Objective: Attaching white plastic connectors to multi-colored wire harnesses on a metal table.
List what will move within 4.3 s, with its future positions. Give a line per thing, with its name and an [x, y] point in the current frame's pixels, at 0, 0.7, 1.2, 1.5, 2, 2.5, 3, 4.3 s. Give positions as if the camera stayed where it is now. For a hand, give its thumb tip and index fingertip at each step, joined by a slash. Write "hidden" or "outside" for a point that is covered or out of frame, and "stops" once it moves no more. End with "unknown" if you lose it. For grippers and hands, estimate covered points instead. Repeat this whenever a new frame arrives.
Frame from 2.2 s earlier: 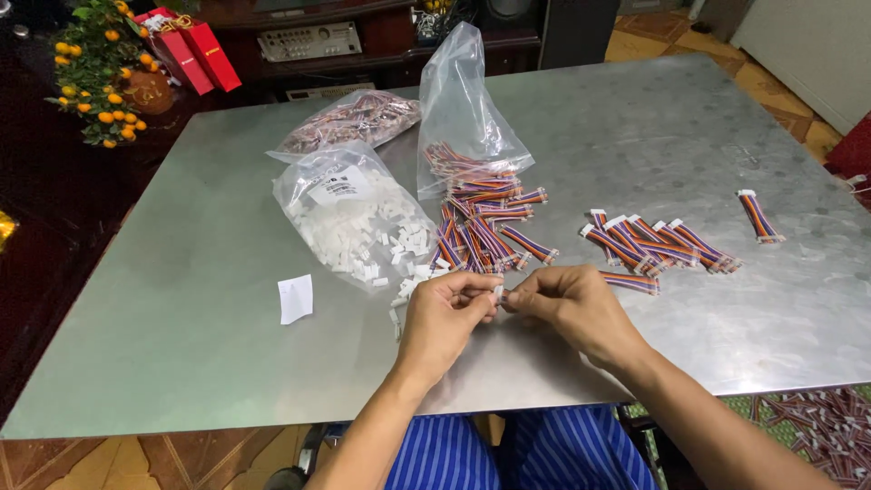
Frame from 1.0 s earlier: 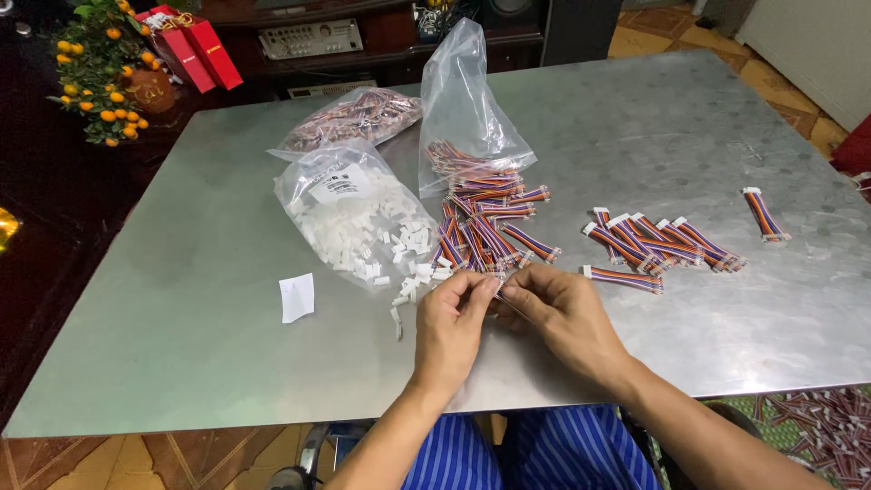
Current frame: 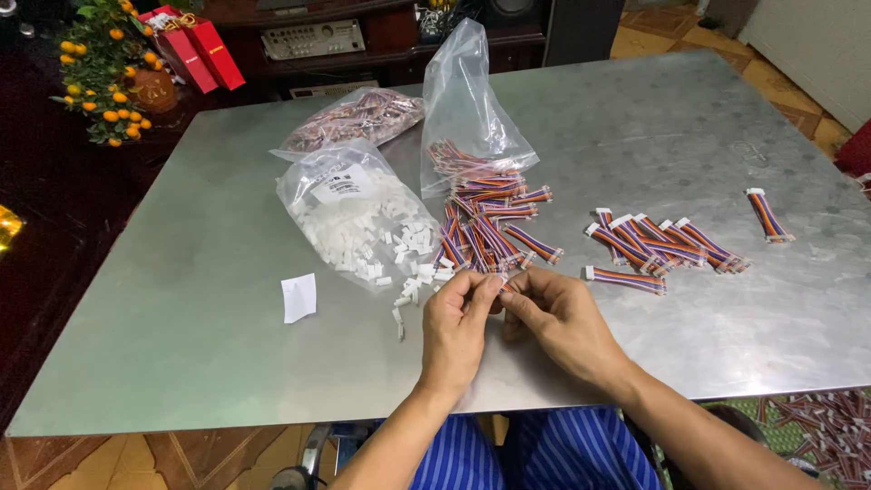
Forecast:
multi-colored wire harness: [512, 290] [568, 268] [609, 252] [633, 243] stops
white plastic connector: [502, 280] [553, 253] [588, 235] [609, 223] stops
multi-colored wire harness: [533, 242] [533, 242] [536, 226] [499, 247] [513, 260] [526, 290] [516, 319] [531, 275]
left hand: [495, 277]/[500, 298] [479, 264]/[484, 264] [487, 267]/[491, 266] [500, 282]/[500, 280] [504, 296]/[507, 299] [523, 316]/[523, 319] [505, 286]/[505, 287] [477, 289]/[474, 282]
right hand: [500, 297]/[498, 309] [574, 237]/[581, 220] [555, 250]/[550, 231] [508, 278]/[503, 259] [497, 285]/[499, 282] [511, 274]/[515, 281] [492, 309]/[503, 319] [512, 278]/[515, 286]

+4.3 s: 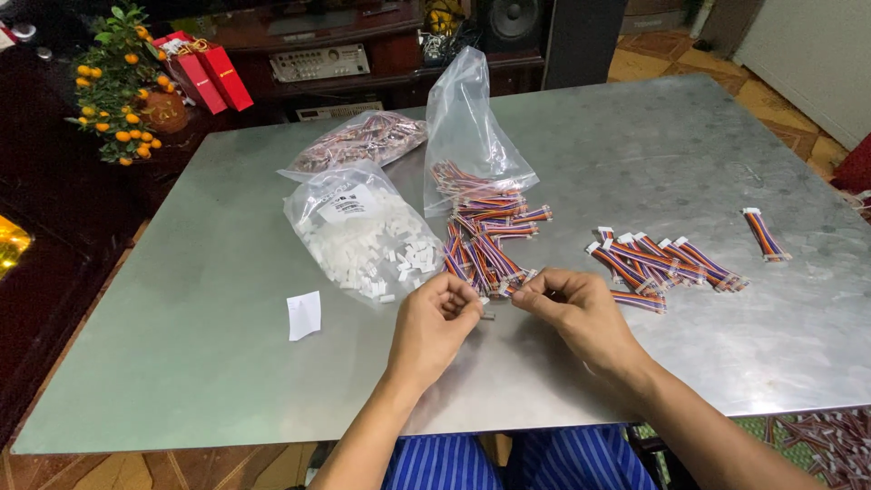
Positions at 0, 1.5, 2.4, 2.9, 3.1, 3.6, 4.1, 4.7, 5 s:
multi-colored wire harness: [531, 295] [526, 306] [531, 313] [521, 309] [519, 311] [516, 307] stops
white plastic connector: [483, 301] [494, 299] [506, 307] [498, 307] stops
left hand: [478, 308]/[475, 302] [487, 295]/[496, 284] [497, 311]/[506, 293] [493, 313]/[501, 293] [494, 312]/[501, 292] [491, 309]/[498, 289] [490, 299]/[498, 299] [491, 296]/[494, 319] [490, 295]/[484, 322]
right hand: [512, 297]/[516, 305] [511, 306]/[512, 316] [515, 316]/[520, 326] [510, 312]/[509, 318] [503, 311]/[507, 321] [506, 308]/[509, 316] [500, 311]/[504, 316] [502, 302]/[507, 318] [499, 314]/[511, 327]

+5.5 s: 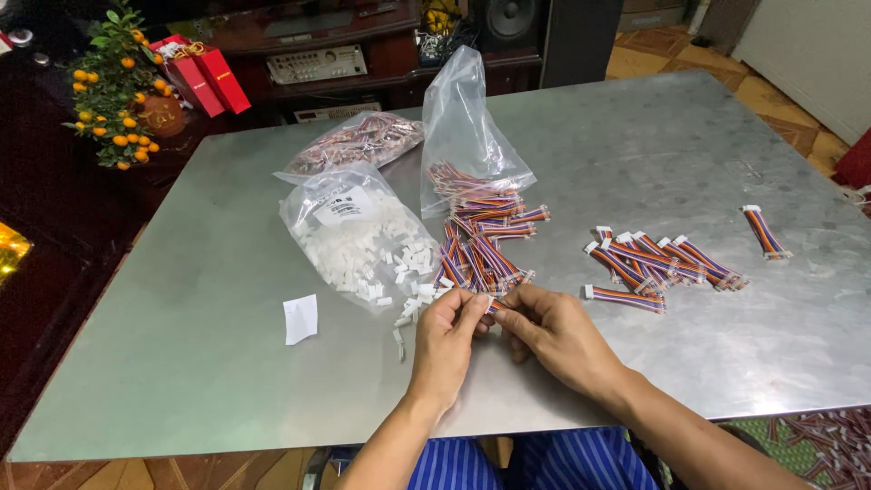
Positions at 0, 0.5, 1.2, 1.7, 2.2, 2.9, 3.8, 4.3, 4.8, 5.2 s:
multi-colored wire harness: [506, 313] [518, 330] [517, 336] [520, 337] [516, 335] [602, 257] stops
white plastic connector: [490, 304] [490, 297] [492, 300] [495, 300] [492, 297] [588, 233] stops
multi-colored wire harness: [497, 259] [497, 259] [497, 259] [497, 259] [497, 259] hidden [507, 281] [503, 289] [510, 325] [499, 309]
left hand: [484, 296]/[484, 320] [492, 309]/[497, 283] [491, 308]/[500, 290] [495, 309]/[504, 292] [494, 307]/[499, 286] [473, 297]/[473, 279] [505, 317]/[506, 318] [500, 319]/[506, 319] [498, 305]/[495, 298] [481, 298]/[484, 305]
right hand: [497, 312]/[508, 330] [503, 311]/[510, 322] [496, 314]/[515, 327] [499, 321]/[517, 330] [498, 313]/[509, 324] [513, 263]/[530, 265] [508, 299]/[512, 303] [495, 303]/[497, 300] [491, 309]/[496, 315] [482, 318]/[483, 326]

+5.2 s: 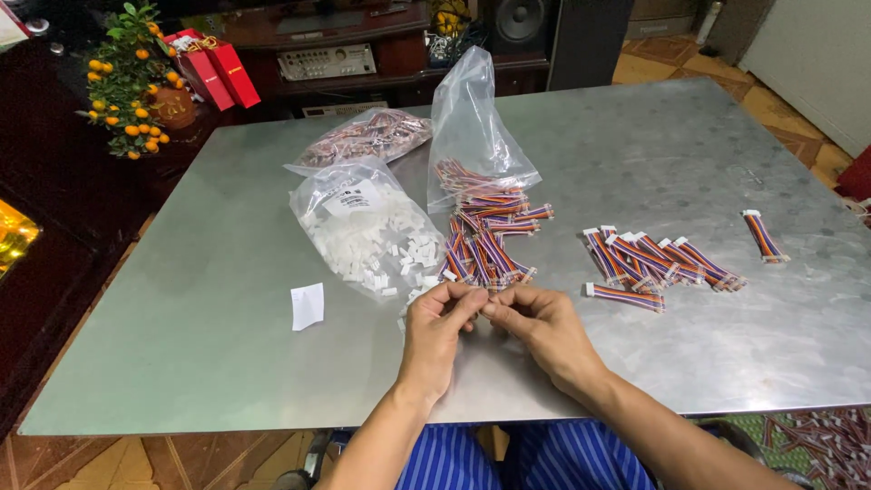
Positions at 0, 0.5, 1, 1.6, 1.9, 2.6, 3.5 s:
multi-colored wire harness: [501, 302] [508, 285] [516, 279] [516, 272] [519, 277] [521, 276] [524, 284]
bunch of white plastic connectors: [426, 286] [426, 286] [426, 286] [425, 291] [456, 300] [449, 294] [457, 292]
left hand: [483, 292]/[486, 298] [485, 291]/[485, 297] [492, 313]/[489, 312] [483, 300]/[481, 279] [462, 313]/[463, 283] [410, 334]/[386, 312] [482, 311]/[476, 295]
right hand: [483, 311]/[484, 319] [500, 287]/[502, 294] [517, 276]/[520, 289] [509, 274]/[514, 254] [524, 279]/[527, 256] [522, 288]/[533, 263] [635, 298]/[656, 305]

